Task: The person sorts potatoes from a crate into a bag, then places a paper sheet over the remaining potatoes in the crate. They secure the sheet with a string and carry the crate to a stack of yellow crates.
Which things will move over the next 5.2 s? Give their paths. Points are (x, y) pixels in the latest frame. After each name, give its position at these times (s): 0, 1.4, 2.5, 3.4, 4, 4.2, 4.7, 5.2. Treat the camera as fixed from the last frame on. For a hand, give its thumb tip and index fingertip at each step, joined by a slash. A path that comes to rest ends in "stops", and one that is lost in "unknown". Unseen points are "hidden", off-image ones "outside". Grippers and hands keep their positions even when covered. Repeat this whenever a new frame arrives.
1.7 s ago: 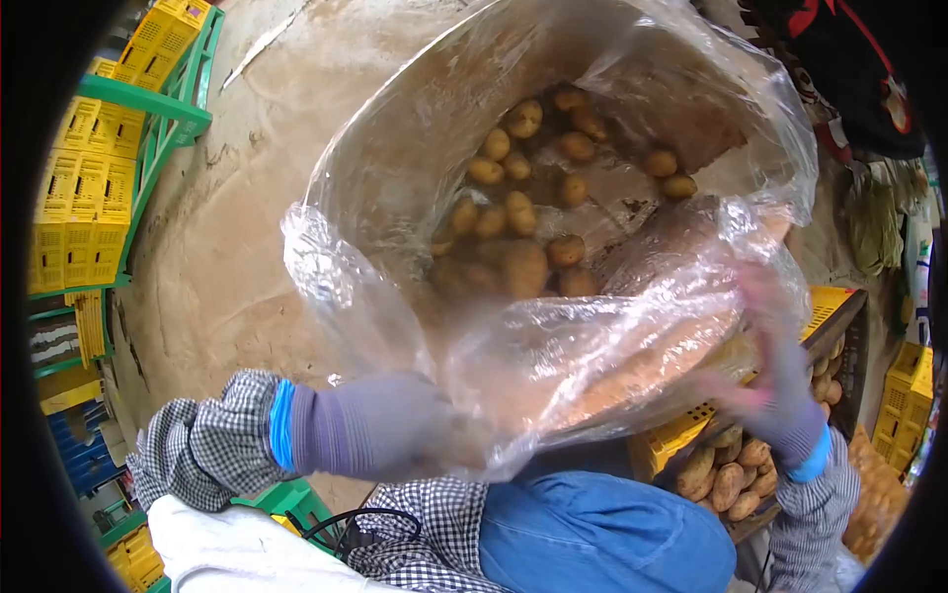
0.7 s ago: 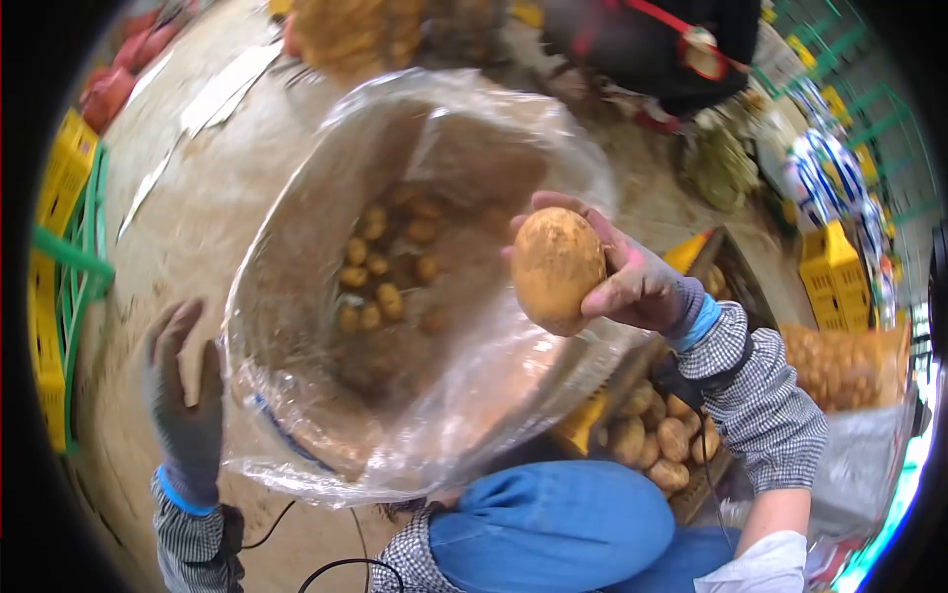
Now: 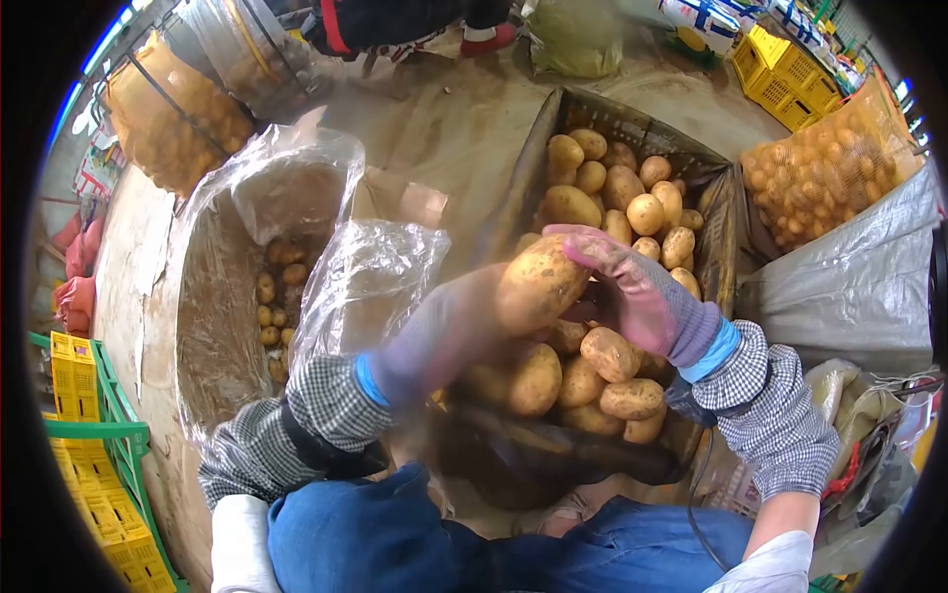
large potato: (541, 282) (727, 422) hidden (735, 466) (735, 466) (735, 466) (723, 470) (749, 475)
orange mesh bag: hidden (768, 395) (741, 411) (715, 406) (707, 406) (710, 405) (709, 412) (706, 393)
left hand: (539, 288)/(540, 265) (729, 412)/(729, 411) (717, 459)/(715, 444) (679, 457)/(681, 442) (682, 465)/(682, 446) (689, 466)/(690, 448) (684, 459)/(685, 450) (718, 478)/(723, 461)
right hand: (588, 249)/(554, 233) (675, 473)/(683, 463) (712, 457)/(723, 445) (716, 468)/(727, 456) (700, 465)/(709, 451) (719, 461)/(726, 449) (725, 460)/(725, 450) (723, 469)/(725, 461)

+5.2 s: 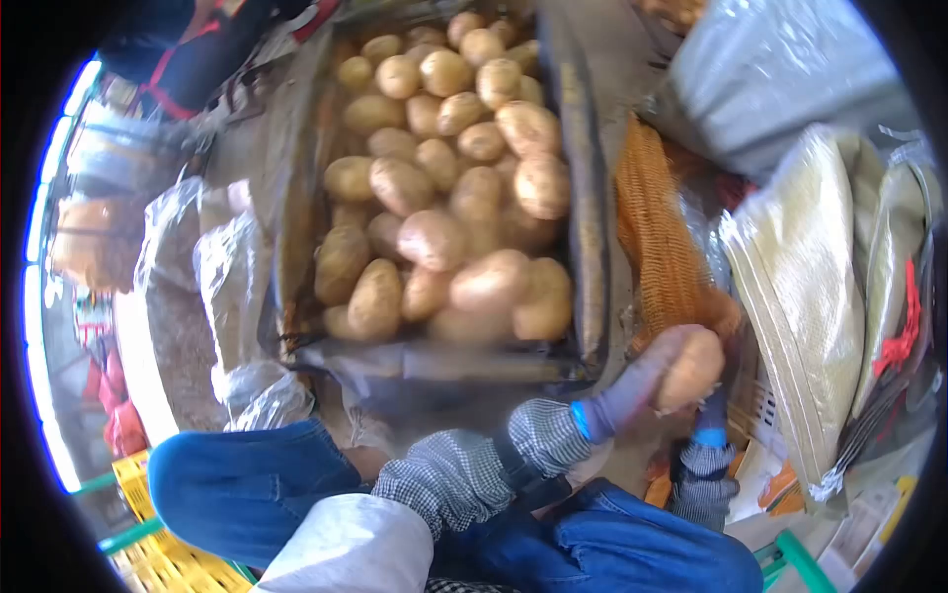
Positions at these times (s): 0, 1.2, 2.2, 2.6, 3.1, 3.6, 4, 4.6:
orange mesh bag: (664, 245) (618, 328) stops
oblong spotted potato: hidden hidden (487, 154) (544, 201) (550, 197) (551, 195) (547, 197) (538, 191)
left hand: (676, 368)/(689, 337) (297, 196)/(305, 160) (298, 142)/(298, 109) (357, 121)/(360, 109) (378, 124)/(370, 94) (384, 93)/(394, 48) (379, 128)/(392, 92) (365, 59)/(362, 39)
right hand: (718, 344)/(721, 331) (511, 21)/outside (459, 156)/(498, 124) (546, 200)/(556, 170) (554, 189)/(556, 175) (554, 188)/(557, 176) (542, 194)/(558, 179) (535, 189)/(552, 169)

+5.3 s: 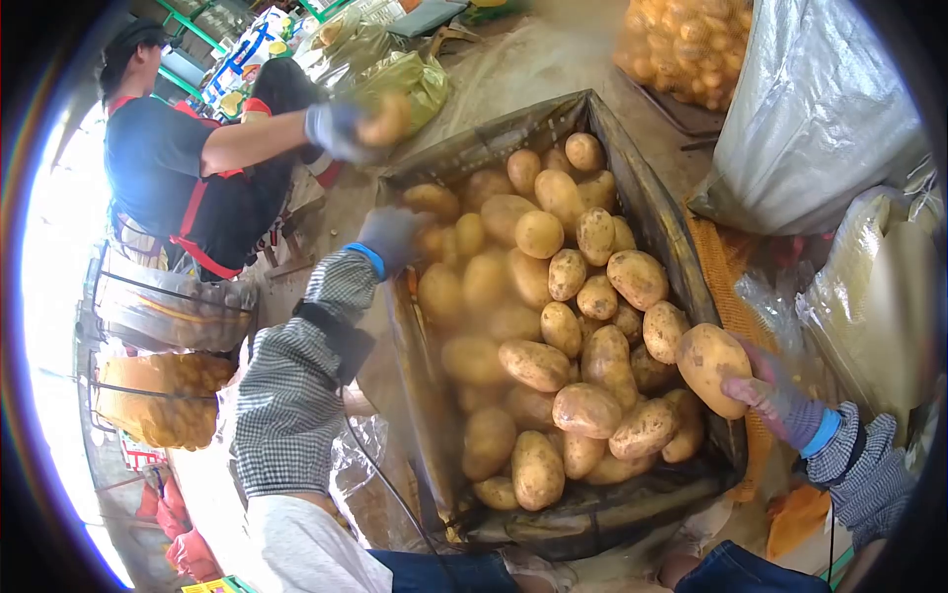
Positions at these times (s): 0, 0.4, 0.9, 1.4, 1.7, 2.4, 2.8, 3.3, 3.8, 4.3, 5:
oblong spotted potato: (714, 369) (712, 372) (714, 371) (714, 377) (714, 379) (722, 372) (708, 340) (529, 157) (529, 157) (508, 181) (518, 182)
oblong brown potato: hidden hidden hidden hidden hidden (486, 442) (486, 442) (486, 442) (486, 442) (465, 436) (487, 442)
left hand: (435, 243)/(433, 222) (449, 263)/(445, 235) (565, 242)/(541, 187) (477, 250)/(472, 205) (626, 440)/(643, 399) (539, 190)/(539, 176) (522, 178)/(523, 151) (440, 231)/(410, 193) (502, 344)/(469, 293) (471, 459)/(436, 405) (500, 252)/(478, 222)
right hand: (724, 386)/(707, 336) (724, 386)/(706, 339) (723, 386)/(706, 339) (727, 381)/(700, 354) (729, 376)/(701, 353) (735, 382)/(712, 337) (724, 342)/(706, 297) (574, 177)/(575, 154) (549, 162)/(545, 134) (509, 203)/(510, 163) (630, 224)/(615, 198)

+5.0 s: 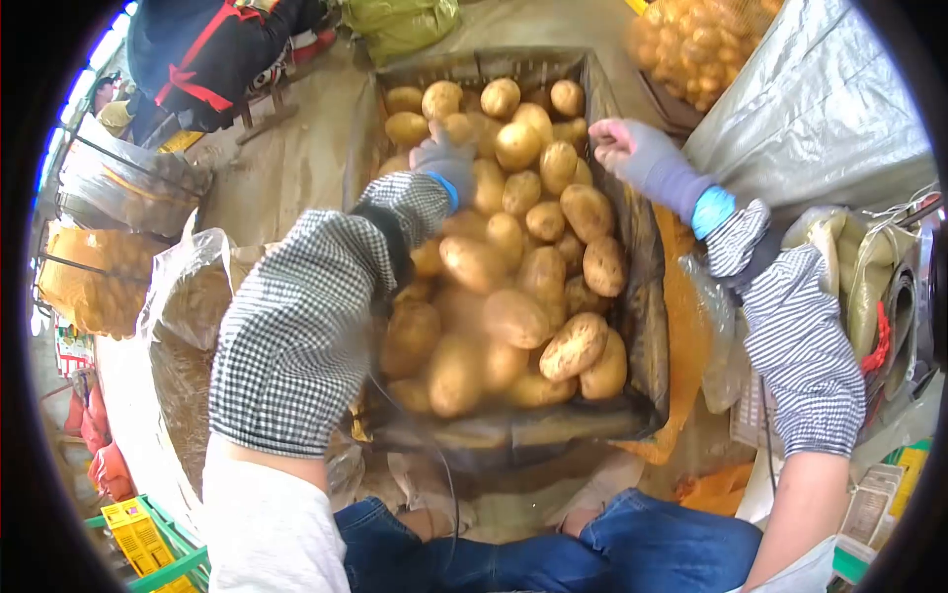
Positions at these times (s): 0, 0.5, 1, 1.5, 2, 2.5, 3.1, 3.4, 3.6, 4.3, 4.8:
round pale potato: (517, 145) (498, 149) (513, 167) hidden hidden hidden hidden hidden hidden hidden hidden
white paper sheet: hidden hidden hidden (773, 498) (773, 498) (782, 493) (859, 534) hidden (414, 24) (499, 236) (511, 238)
black mesh crate liner with drawstring: (504, 259) (504, 259) (504, 259) (504, 259) (504, 259) (504, 259) (504, 259) (504, 259) (504, 259) (504, 259) (519, 286)
left hand: (467, 156)/(453, 127) (393, 278)/(395, 234) (464, 337)/(463, 323) (465, 304)/(482, 285) (499, 310)/(513, 286) (534, 290)/(544, 270) (556, 225)/(562, 200) (330, 35)/(402, 60) (228, 86)/(341, 83) (392, 259)/(393, 252) (350, 402)/(350, 406)
right hand: (595, 152)/(587, 129) (503, 167)/(500, 159) (674, 275)/(659, 247) (704, 525)/(711, 516) (759, 494)/(773, 495) (760, 491)/(763, 492) unknown

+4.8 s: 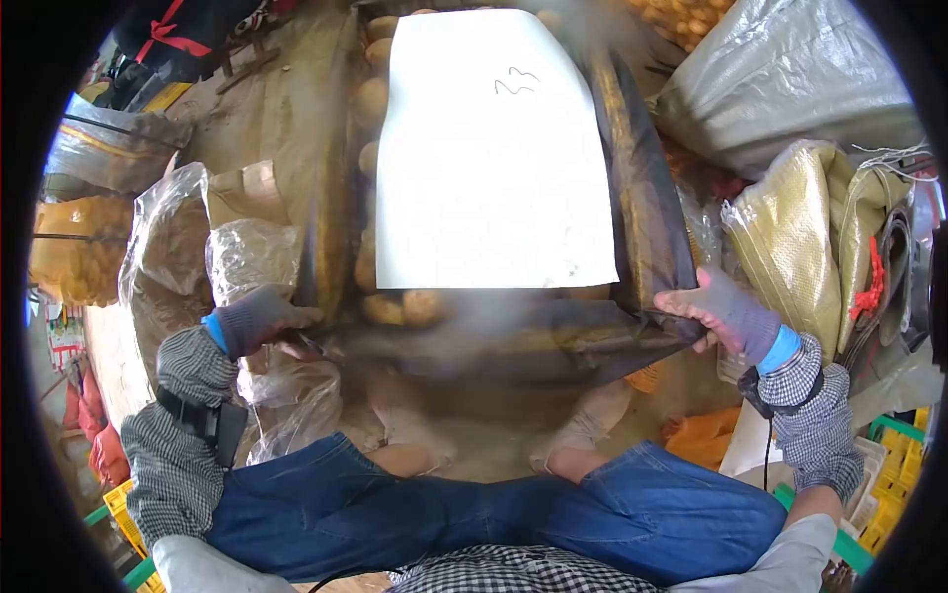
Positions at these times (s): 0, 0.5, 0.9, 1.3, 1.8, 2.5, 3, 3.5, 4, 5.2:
black mesh crate liner with drawstring: (496, 193) (506, 160) (488, 156) (486, 161) (502, 171) (502, 171) (502, 171) (497, 182) (492, 157) (483, 158)
left hand: (320, 310)/(320, 318) (290, 134)/(285, 151) (341, 31)/(333, 33) (341, 20)/(336, 12) (391, 144)/(400, 118) (704, 112)/(714, 91) (643, 179)/(643, 146) (475, 316)/(502, 260) outside (455, 257)/(467, 237)
right hand: (668, 296)/(663, 293) (680, 65)/(674, 72) outside outside outside unknown

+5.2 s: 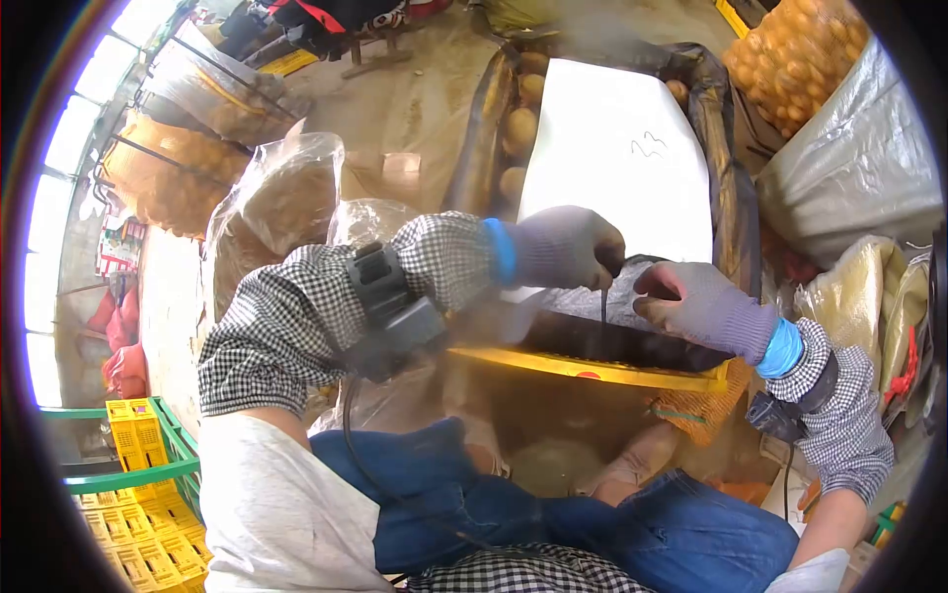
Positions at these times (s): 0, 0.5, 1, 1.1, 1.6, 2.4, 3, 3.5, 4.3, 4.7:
black mesh crate liner with drawstring: (610, 208) (612, 209) (608, 207) (605, 208) (605, 206) (600, 202) (589, 210) (591, 211) (591, 217) (599, 213)
left hand: (600, 287)/(609, 272) (593, 300)/(621, 246) (617, 358)/(629, 338) (616, 354)/(622, 343) (613, 340)/(622, 331) (611, 63)/(594, 35) (591, 66)/(602, 66) (603, 57)/(622, 76) (574, 119)/(585, 118) (596, 210)/(611, 206)
right hand: (643, 308)/(645, 295) (616, 328)/(624, 297) (633, 338)/(639, 353) (632, 338)/(638, 357) (624, 318)/(633, 345) (702, 145)/(685, 166) (618, 49)/(601, 63) (612, 67)/(603, 71) (638, 263)/(632, 272) (576, 118)/(564, 114)

